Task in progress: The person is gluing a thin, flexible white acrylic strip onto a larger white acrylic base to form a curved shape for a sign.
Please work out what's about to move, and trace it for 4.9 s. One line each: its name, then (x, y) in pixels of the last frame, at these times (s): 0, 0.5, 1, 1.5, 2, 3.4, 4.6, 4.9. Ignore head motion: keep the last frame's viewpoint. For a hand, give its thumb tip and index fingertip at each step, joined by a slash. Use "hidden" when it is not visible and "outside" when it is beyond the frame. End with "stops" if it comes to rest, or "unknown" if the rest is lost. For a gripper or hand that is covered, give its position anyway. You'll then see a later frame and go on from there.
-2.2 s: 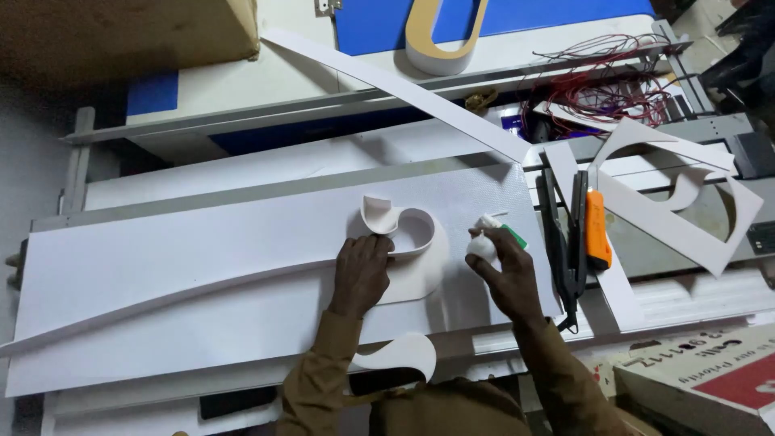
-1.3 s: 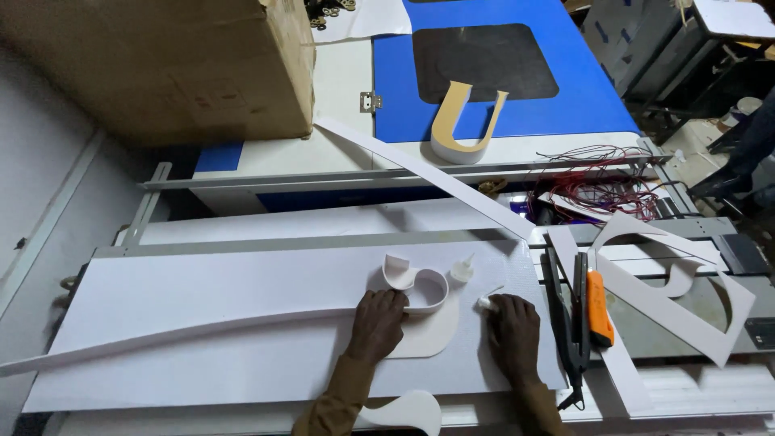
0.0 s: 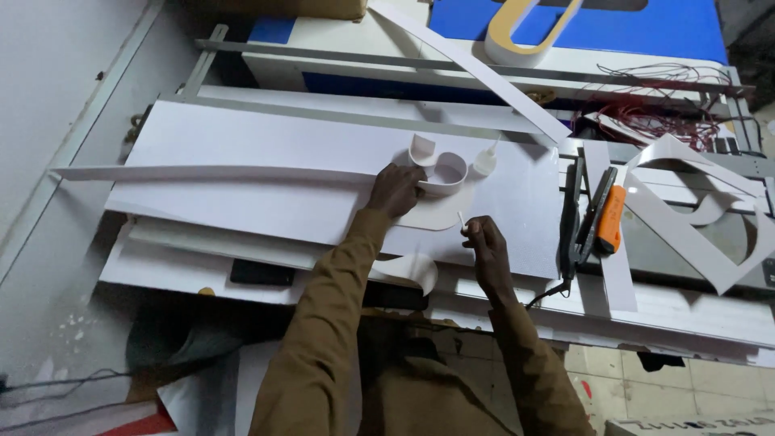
long flexible white acrylic strip: (303, 173) (317, 180) (331, 178) (336, 167) (335, 166) (330, 167) (305, 181) (313, 173)
green spray bottle with white nozzle: (470, 231) (546, 182) stops
left hand: (423, 191)/(424, 183) (422, 194)/(427, 186) (407, 182)/(423, 180) (423, 176)/(426, 178) (423, 173)/(428, 177) (428, 176)/(421, 185) (416, 205)/(422, 192) (409, 179)/(421, 183)
right hand: (473, 219)/(465, 228) (463, 185)/(484, 156) (440, 219)/(466, 183) (451, 208)/(474, 177) (450, 208)/(474, 178) (451, 199)/(453, 189) (519, 204)/(533, 185) (517, 211)/(502, 192)

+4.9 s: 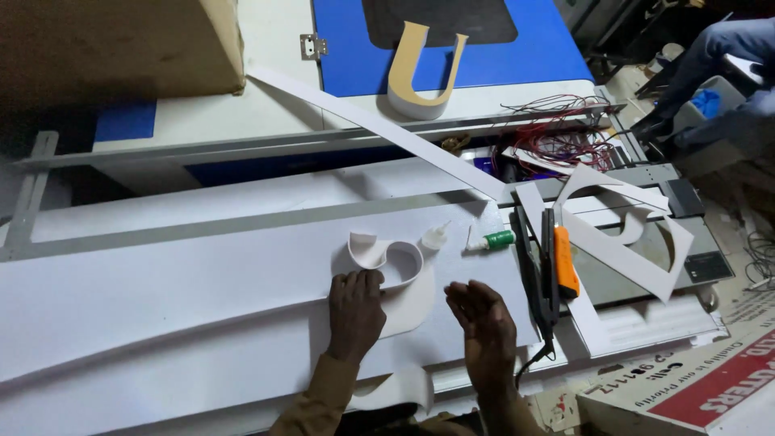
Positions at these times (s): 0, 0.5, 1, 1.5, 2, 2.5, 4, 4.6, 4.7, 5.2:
long flexible white acrylic strip: (248, 315) (248, 306) (244, 293) (239, 285) (256, 271) (255, 272) (267, 265) (245, 272) (244, 271) (267, 277)
flat S-shaped white acrylic base: (404, 311) (397, 321) (394, 334) (387, 343) (383, 350) (387, 351) (392, 335) (375, 328) (375, 332) (386, 332)
left hand: (365, 285)/(379, 286) (378, 299)/(379, 285) (380, 304)/(382, 295) (378, 312)/(384, 301) (377, 314)/(386, 308) (382, 314)/(388, 310) (390, 306)/(403, 300) (353, 298)/(356, 276) (358, 304)/(363, 282) (362, 298)/(364, 304)
right hand: (498, 310)/(472, 284) (389, 291)/(390, 256) (388, 307)/(397, 265) (393, 317)/(395, 276) (396, 331)/(403, 280) (394, 322)/(403, 280) (412, 311)/(410, 270) stops

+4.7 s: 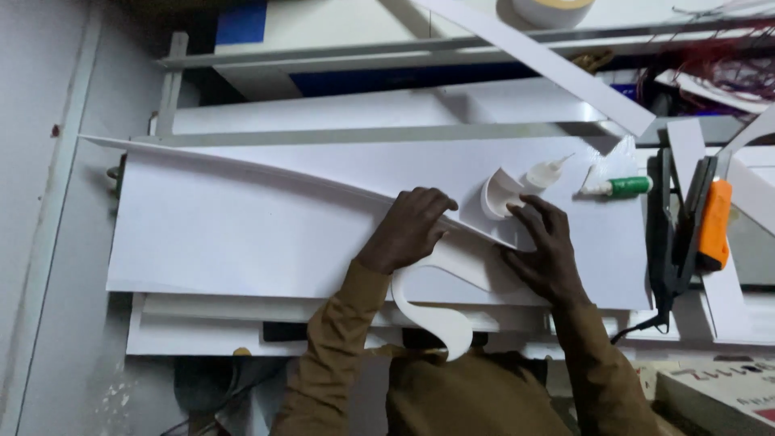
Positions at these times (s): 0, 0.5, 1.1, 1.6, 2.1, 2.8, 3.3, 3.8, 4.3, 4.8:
long flexible white acrylic strip: (339, 184) (360, 193) (371, 198) (361, 196) (358, 198) (353, 196) (351, 194) (353, 195) (349, 201) (351, 208)
flat S-shaped white acrylic base: (460, 262) (473, 261) (481, 246) (475, 249) (473, 263) (460, 268) (453, 263) (446, 264) (465, 267) (468, 267)
translucent white glue bottle: (542, 174) (542, 174) (542, 174) (542, 174) (542, 174) (513, 284) (491, 274) (484, 275) (545, 291) (551, 172)
left hand: (447, 232)/(455, 210) (451, 227)/(452, 233) (455, 213)/(454, 226) (454, 219)/(455, 227) (446, 231)/(463, 229) (451, 233)/(454, 236) (448, 232)/(462, 236) (447, 233)/(461, 236) (449, 234)/(456, 234) (455, 236)/(455, 235)
right hand: (502, 248)/(510, 206) (503, 248)/(509, 204) (505, 245)/(510, 216) (504, 244)/(511, 214) (541, 186)/(579, 147) (511, 283)/(513, 280) (499, 278)/(491, 279) (491, 283)/(483, 278) (527, 283)/(554, 285) (534, 171)/(546, 162)

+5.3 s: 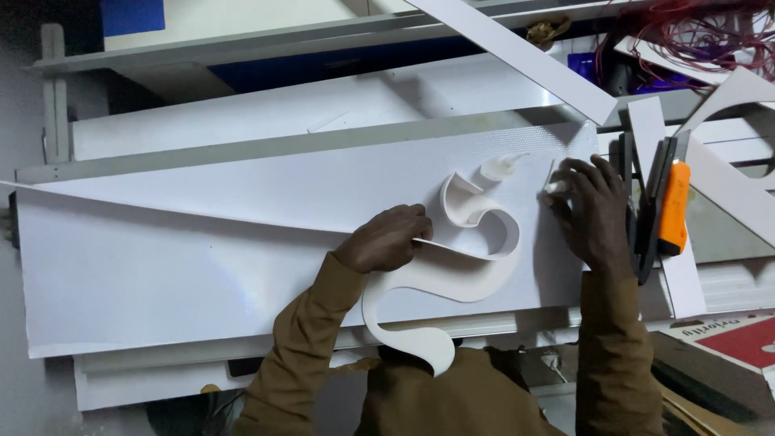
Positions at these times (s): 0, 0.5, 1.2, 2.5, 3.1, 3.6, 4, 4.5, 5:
long flexible white acrylic strip: (309, 226) (303, 227) (305, 226) (310, 232) (317, 247) (326, 257) (336, 272) stops
flat S-shaped white acrylic base: (438, 275) (434, 275) (436, 274) (434, 248) stops
green spray bottle with white nozzle: (562, 189) (510, 301) (532, 279) (565, 204) stops
left hand: (420, 245)/(422, 241) (410, 239)/(415, 246) (418, 244)/(419, 243) (388, 217)/(396, 239) (394, 224)/(405, 232) (402, 240)/(407, 243) (403, 236)/(410, 240) (409, 242)/(412, 244) (409, 228)/(413, 239)
right hand: (549, 198)/(557, 174) (513, 310)/(495, 297) (549, 274)/(518, 282) (460, 235)/(466, 240) (459, 233)/(468, 239) (464, 227)/(469, 239) (464, 231)/(469, 241) (461, 228)/(468, 242) (457, 230)/(468, 242)

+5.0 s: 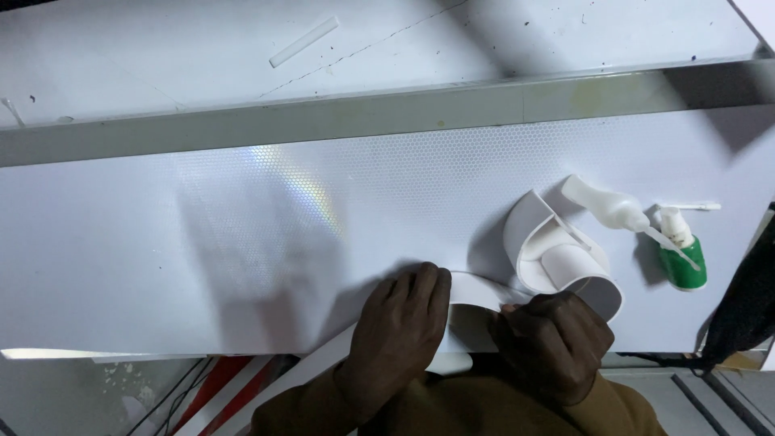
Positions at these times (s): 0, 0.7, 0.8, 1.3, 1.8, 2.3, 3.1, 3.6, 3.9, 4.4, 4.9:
long flexible white acrylic strip: (317, 363) (312, 367) (315, 369) (320, 374) (323, 379) (314, 383) (318, 369) (305, 373) stops
flat S-shaped white acrylic base: (470, 327) (464, 329) (463, 328) (450, 334) (473, 342) (476, 340) (476, 339) (470, 336) stops
left hand: (427, 288)/(432, 294) (420, 282)/(429, 293) (418, 285)/(432, 287) (425, 291)/(437, 274) (407, 294)/(424, 299) (432, 287)/(429, 274) (457, 311)/(446, 287) (458, 299)/(443, 280) (457, 300)/(445, 279) (456, 308)/(451, 281) (464, 303)/(455, 278)
right hand: (500, 300)/(514, 323) (498, 311)/(493, 290) (492, 303)/(488, 283) (460, 309)/(451, 274) (516, 361)/(521, 326) (553, 358)/(605, 316) (524, 311)/(597, 297) (518, 318)/(583, 301) (517, 316)/(580, 302) (511, 316)/(580, 300) (517, 309)/(582, 297)

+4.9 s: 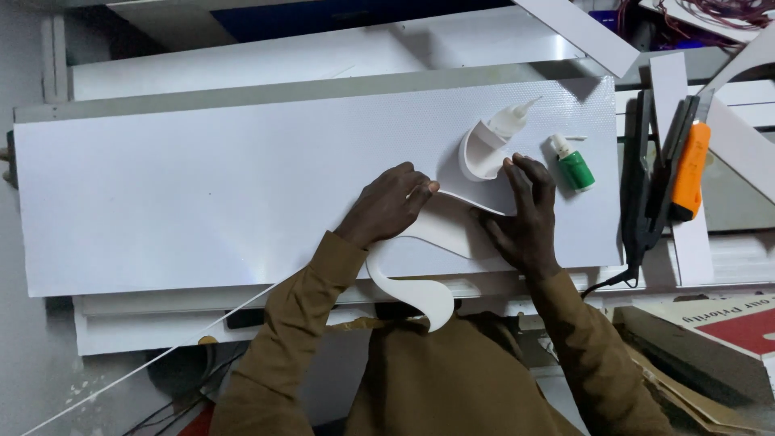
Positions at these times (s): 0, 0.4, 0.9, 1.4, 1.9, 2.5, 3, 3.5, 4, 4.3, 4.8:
long flexible white acrylic strip: (315, 262) (310, 245) (305, 242) (302, 218) (317, 202) (315, 161) (342, 122) (332, 121) (322, 118) (301, 127) (328, 135)
flat S-shaped white acrylic base: (444, 225) (444, 225) (443, 227) (429, 220) (429, 229) (425, 228) (430, 220) (423, 226) (418, 219) (414, 231) (433, 239)
left hand: (434, 181)/(430, 191) (432, 183)/(433, 192) (432, 181)/(432, 194) (402, 197)/(400, 182) (419, 185)/(417, 182) (431, 176)/(419, 173) (408, 168)/(416, 132) (347, 222)/(339, 210) (378, 228)/(370, 219) (361, 237)/(359, 221) (367, 302)/(369, 276)
right hand: (475, 206)/(506, 161) (473, 207)/(506, 161) (475, 210)/(507, 163) (464, 209)/(500, 169) (470, 225)/(517, 188) (481, 254)/(500, 210) (469, 247)/(498, 202) (475, 248)/(503, 205) (474, 246)/(505, 200) (493, 269)/(529, 214) (574, 289)/(585, 232)

